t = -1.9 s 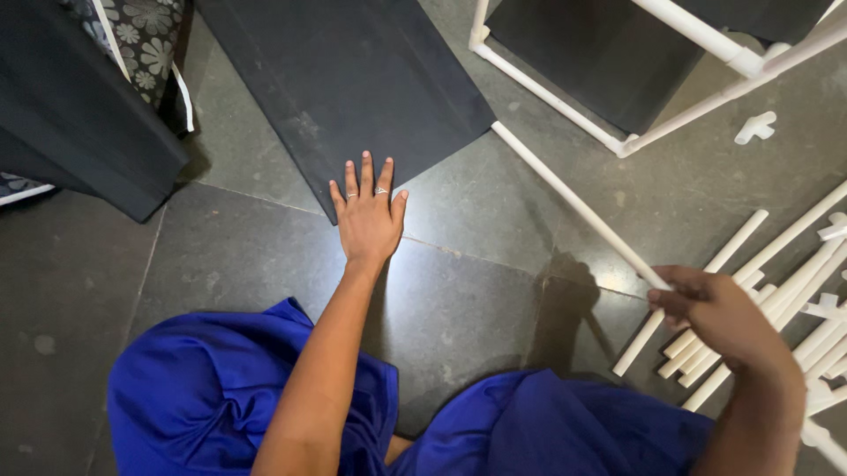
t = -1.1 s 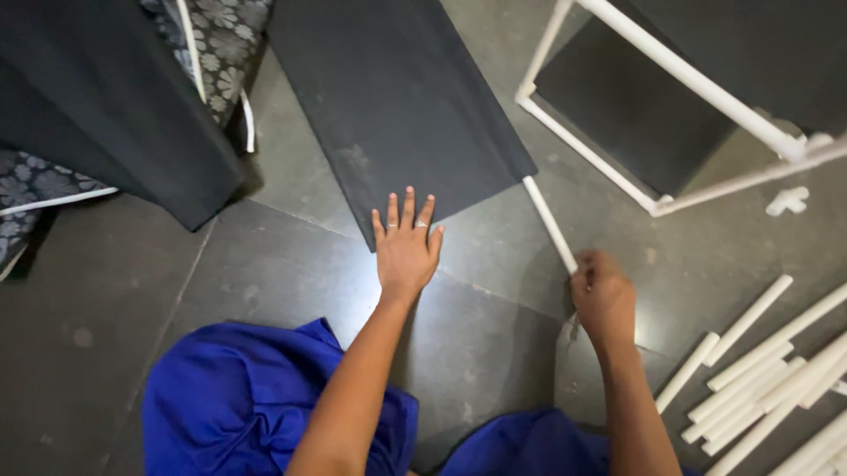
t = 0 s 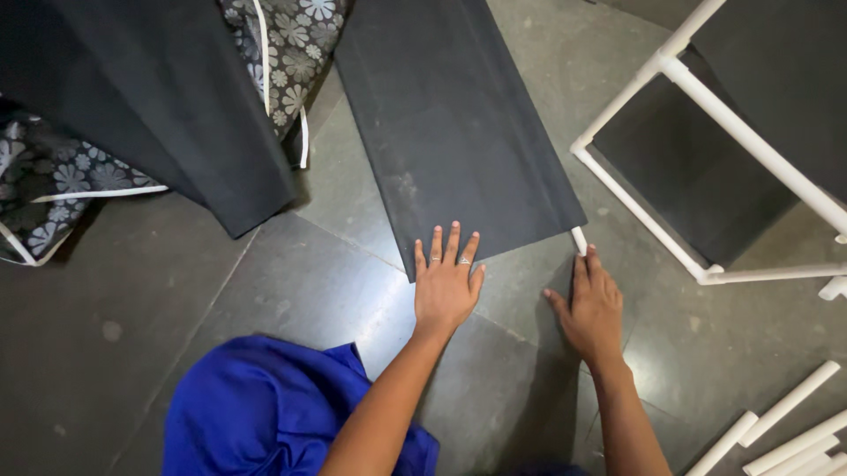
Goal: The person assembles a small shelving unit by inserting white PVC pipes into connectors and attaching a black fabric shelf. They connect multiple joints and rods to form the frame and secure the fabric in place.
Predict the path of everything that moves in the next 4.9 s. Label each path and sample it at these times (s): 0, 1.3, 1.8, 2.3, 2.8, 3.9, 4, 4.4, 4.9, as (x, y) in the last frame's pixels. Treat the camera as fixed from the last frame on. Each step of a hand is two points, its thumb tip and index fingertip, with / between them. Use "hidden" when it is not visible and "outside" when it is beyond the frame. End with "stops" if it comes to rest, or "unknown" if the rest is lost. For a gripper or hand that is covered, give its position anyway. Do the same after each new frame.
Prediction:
black fabric shelf panel: (453, 126) (453, 126) (453, 126) (453, 126) (453, 126) (453, 126) (453, 126) (454, 143) (460, 151)
long white PVC pipe: hidden outside outside outside (818, 244) (632, 382) (634, 384) (629, 375) (634, 391)
left hand: (481, 267)/(472, 234) (476, 272)/(473, 248) (473, 301)/(477, 279) (474, 305)/(477, 281) (453, 342)/(459, 318) (420, 271)/(410, 248) (423, 264)/(416, 245) (419, 253)/(418, 248) (439, 266)/(437, 264)
right hand: (546, 291)/(580, 255) (745, 307)/(746, 302) (729, 407)/(751, 414) (783, 372)/(776, 382) (696, 348)/(709, 344) (652, 399)/(648, 373) (653, 400)/(646, 378) (638, 388)/(633, 373) (631, 390)/(622, 386)

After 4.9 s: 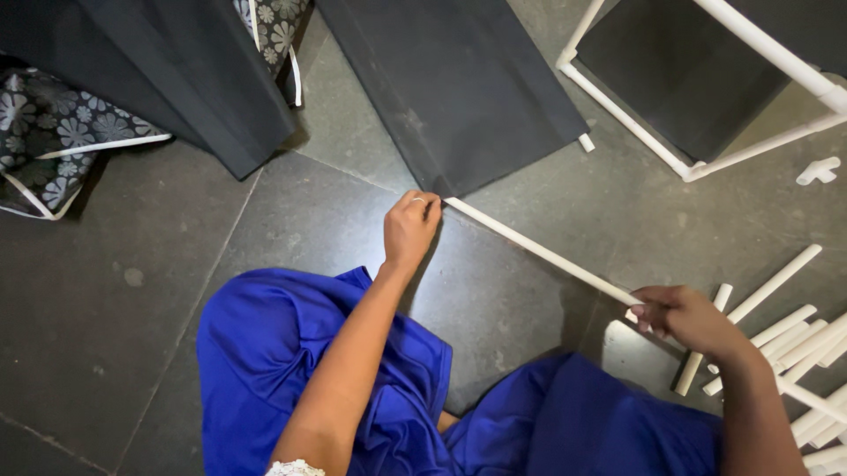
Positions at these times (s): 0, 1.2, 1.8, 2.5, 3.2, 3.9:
black fabric shelf panel: (450, 77) (470, 137) (486, 154) (471, 171) (498, 195) (466, 246)
long white PVC pipe: (586, 143) (650, 170) (664, 177) (513, 103) (546, 132) (482, 222)
long white PVC pipe: (638, 305) (581, 295) (597, 304) (423, 233) (445, 257) (431, 258)
left hand: (438, 201)/(435, 200) (551, 279)/(548, 282) (588, 300)/(585, 299) (450, 259)/(453, 250) (413, 226)/(385, 227) (416, 234)/(412, 242)
right hand: (635, 308)/(625, 306) (606, 325)/(612, 319) (606, 312)/(599, 318) (551, 306)/(551, 297) (607, 181)/(611, 160) (518, 301)/(531, 270)

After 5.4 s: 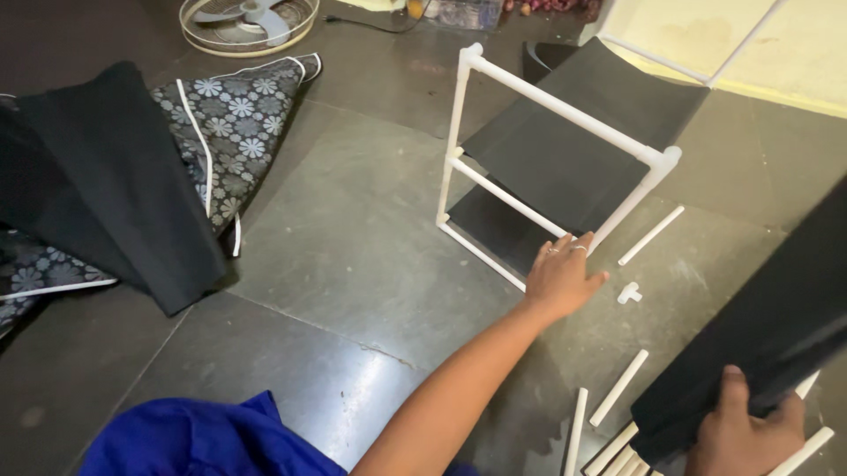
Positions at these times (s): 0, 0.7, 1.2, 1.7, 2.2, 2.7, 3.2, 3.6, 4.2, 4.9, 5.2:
black fabric shelf panel: (761, 324) (683, 205) (590, 208) (514, 317) (485, 364) (452, 342) (455, 308) (444, 301) (454, 268) (400, 261) (402, 253)
long white PVC pipe: hidden hidden (595, 201) (507, 311) (452, 344) (428, 285) (411, 235) (396, 197) (276, 177) stops
long white PVC pipe: hidden hidden (573, 215) (495, 328) (437, 396) (374, 380) (374, 380) (374, 380) (431, 343) (391, 359) (390, 352)
white pipe rack with black shelves: (576, 152) (564, 173) (539, 224) (475, 312) (467, 328) (464, 341) (460, 339) (454, 337) (450, 338) (441, 311) (447, 309)
left hand: (606, 275)/(589, 230) (611, 269)/(590, 259) (391, 299)/(383, 258) (265, 392)/(277, 343) (145, 385)/(175, 331) (272, 171)/(277, 157) (284, 175)/(299, 165) (280, 175)/(297, 168) (195, 259)/(202, 240) (171, 358)/(219, 324) (178, 348)/(227, 320)
right hand: (728, 377)/(747, 371) (650, 346)/(672, 359) (635, 353)/(667, 354) (613, 383)/(626, 343) (467, 333)/(478, 316) (429, 262)/(428, 231) (422, 224)/(415, 201) (421, 200)/(403, 181) (353, 346)/(345, 328) (383, 381)/(331, 356) (383, 371)/(337, 354)

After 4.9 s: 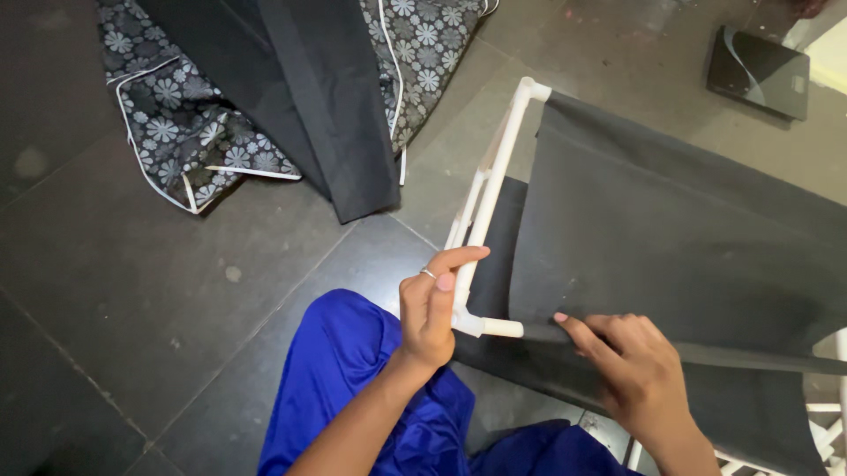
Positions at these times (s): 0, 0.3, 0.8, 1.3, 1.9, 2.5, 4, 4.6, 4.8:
black fabric shelf panel: (675, 251) (687, 245) (693, 244) (706, 261) (737, 238) (713, 228) (687, 180) stops
long white PVC pipe: (701, 156) (701, 156) (701, 156) (701, 156) outside outside outside stops
long white PVC pipe: (675, 353) (680, 347) (687, 355) (693, 378) (738, 343) (660, 305) (665, 245) (652, 241) (644, 237)
white pipe rack with black shelves: (648, 304) (654, 304) (660, 303) (673, 313) (703, 287) (659, 274) (691, 244) (705, 245) (711, 248)
left hand: (445, 273)/(478, 252) (449, 265)/(481, 250) (448, 262)/(489, 240) (463, 260)/(507, 234) (460, 146)/(476, 148) (773, 441)/(801, 437) (845, 456)/outside outside outside
right hand: (597, 355)/(563, 317) (603, 348)/(573, 318) (618, 347)/(582, 308) (610, 349)/(582, 307) (669, 364)/(706, 345) outside outside outside outside

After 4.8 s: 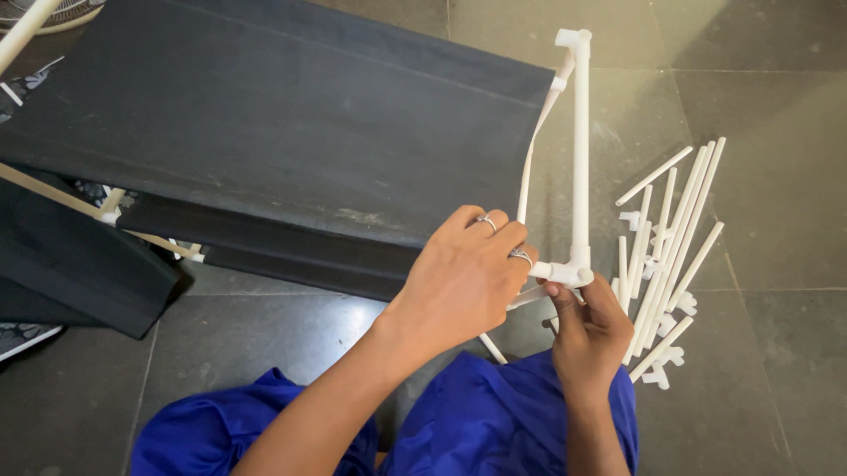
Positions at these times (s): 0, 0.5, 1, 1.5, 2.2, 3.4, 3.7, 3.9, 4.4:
black fabric shelf panel: (302, 119) (298, 120) (298, 120) (317, 156) stops
long white PVC pipe: (254, 209) (251, 210) (251, 206) (267, 194) stops
white pipe rack with black shelves: (315, 178) (311, 180) (312, 178) (325, 186) (325, 202) (324, 207) stops
left hand: (506, 275)/(516, 264) (510, 278)/(527, 261) (499, 267)/(497, 248) (448, 284)/(435, 274) (476, 272)/(486, 277) (468, 274)/(470, 272) (465, 269)/(466, 269) (462, 271)/(465, 270) (456, 269)/(461, 268)
right hand: (550, 283)/(554, 269) (542, 282)/(544, 268) (542, 279)/(538, 265) (507, 304)/(521, 275) (497, 299)/(501, 283) (492, 297)/(489, 283) stops

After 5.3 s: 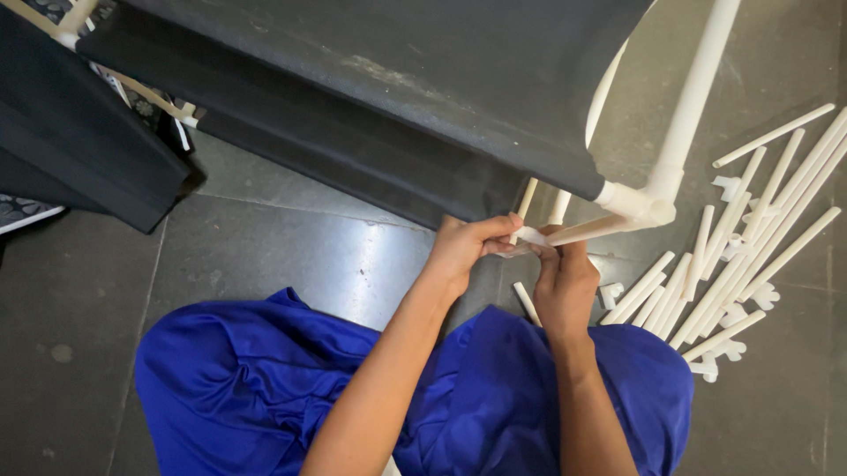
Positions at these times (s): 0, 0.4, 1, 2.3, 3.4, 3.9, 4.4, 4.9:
white pipe rack with black shelves: (368, 103) (369, 102) (371, 100) (435, 78) (429, 89) (429, 87) (432, 81) (451, 73)
left hand: (514, 220)/(514, 219) (468, 186)/(478, 203) (455, 180)/(463, 209) (467, 217)/(465, 227) (462, 219)/(459, 223) (460, 217)/(461, 224) (474, 221)/(471, 223) (468, 230)/(463, 231)
right hand: (548, 243)/(549, 229) (537, 247)/(561, 218) (527, 245)/(533, 235) (502, 230)/(504, 227) (498, 239)/(491, 236) (499, 239)/(492, 238) (495, 229)/(491, 234) (469, 253)/(469, 243)

